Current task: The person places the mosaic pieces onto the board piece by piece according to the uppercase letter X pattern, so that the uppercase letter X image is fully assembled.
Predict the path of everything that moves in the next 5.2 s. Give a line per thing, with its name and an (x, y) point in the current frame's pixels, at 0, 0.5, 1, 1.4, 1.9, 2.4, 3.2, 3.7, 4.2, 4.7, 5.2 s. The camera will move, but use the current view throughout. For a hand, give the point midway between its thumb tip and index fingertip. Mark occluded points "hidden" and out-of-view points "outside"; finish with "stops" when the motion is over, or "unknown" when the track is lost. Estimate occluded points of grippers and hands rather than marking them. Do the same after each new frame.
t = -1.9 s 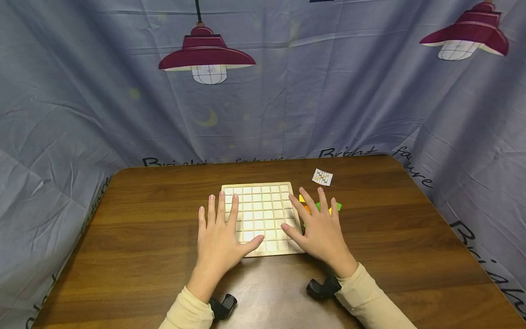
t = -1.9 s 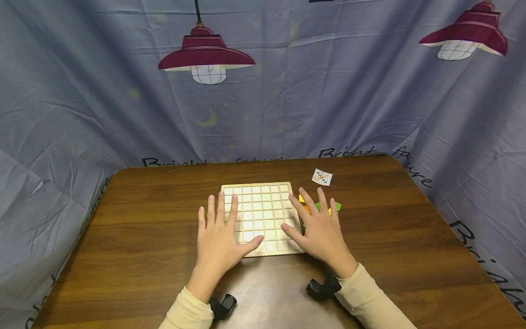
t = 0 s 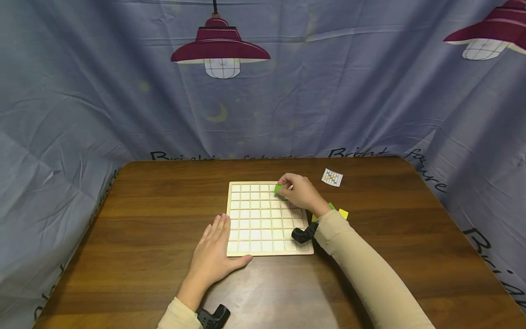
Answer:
green mosaic tile: (279, 189) (248, 193) stops
green mosaic tile: (331, 206) (331, 206) (331, 206) (331, 206) (331, 206) (331, 206) (318, 194) (265, 201) (253, 203) stops
right hand: (283, 190) (252, 194) (248, 196) (249, 197) (278, 196) (334, 203) (323, 194) (270, 200) (258, 203) (287, 207) (321, 211)

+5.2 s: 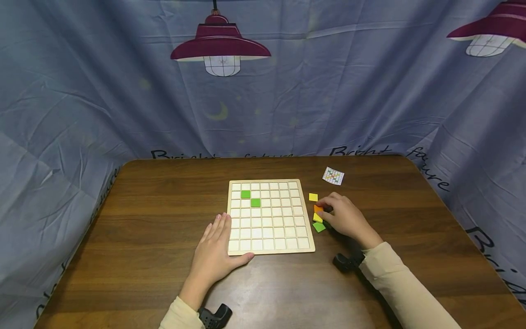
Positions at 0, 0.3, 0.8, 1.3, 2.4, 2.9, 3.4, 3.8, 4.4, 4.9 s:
orange mosaic tile: (318, 208) (318, 209) (304, 203) (271, 208) (267, 212) stops
green mosaic tile: (330, 221) (330, 221) (330, 221) (330, 221) hidden (329, 221) (319, 216) (286, 217) (277, 221) (278, 221)
right hand: (322, 210) (323, 210) (307, 205) (274, 209) (306, 213) (333, 222) (326, 217) (293, 217) (281, 224) (316, 225)

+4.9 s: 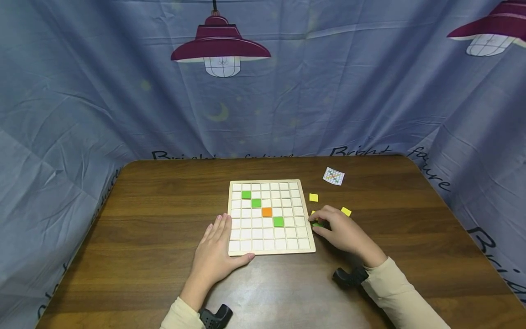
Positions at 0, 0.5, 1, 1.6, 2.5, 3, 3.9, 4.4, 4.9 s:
green mosaic tile: (316, 225) (320, 229) (304, 226) (290, 231) stops
yellow mosaic tile: (313, 197) (313, 197) (313, 197) (313, 197) (313, 197) (303, 188) (285, 193) stops
yellow mosaic tile: (313, 213) (313, 213) (313, 213) (313, 213) (313, 213) (313, 213) (313, 213) (317, 214) (290, 201)
right hand: (316, 225) (325, 232) (308, 229) (294, 234) (320, 197) (309, 190) (307, 197) (325, 215) (295, 202)

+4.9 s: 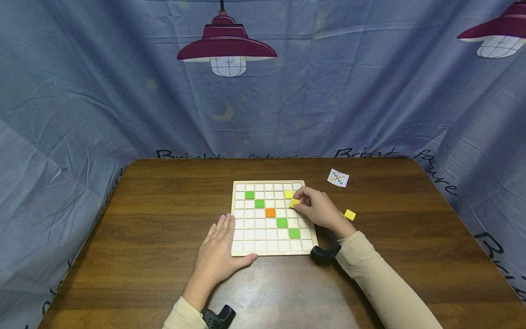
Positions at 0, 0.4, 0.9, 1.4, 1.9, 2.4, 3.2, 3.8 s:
yellow mosaic tile: (294, 203) (280, 202) stops
yellow mosaic tile: (340, 216) (340, 216) (340, 216) (337, 216) (336, 216) (291, 212) (259, 222) (260, 223)
right hand: (299, 203) (284, 203) (294, 206) (341, 212) (339, 218) (294, 212) (263, 223) (298, 219)

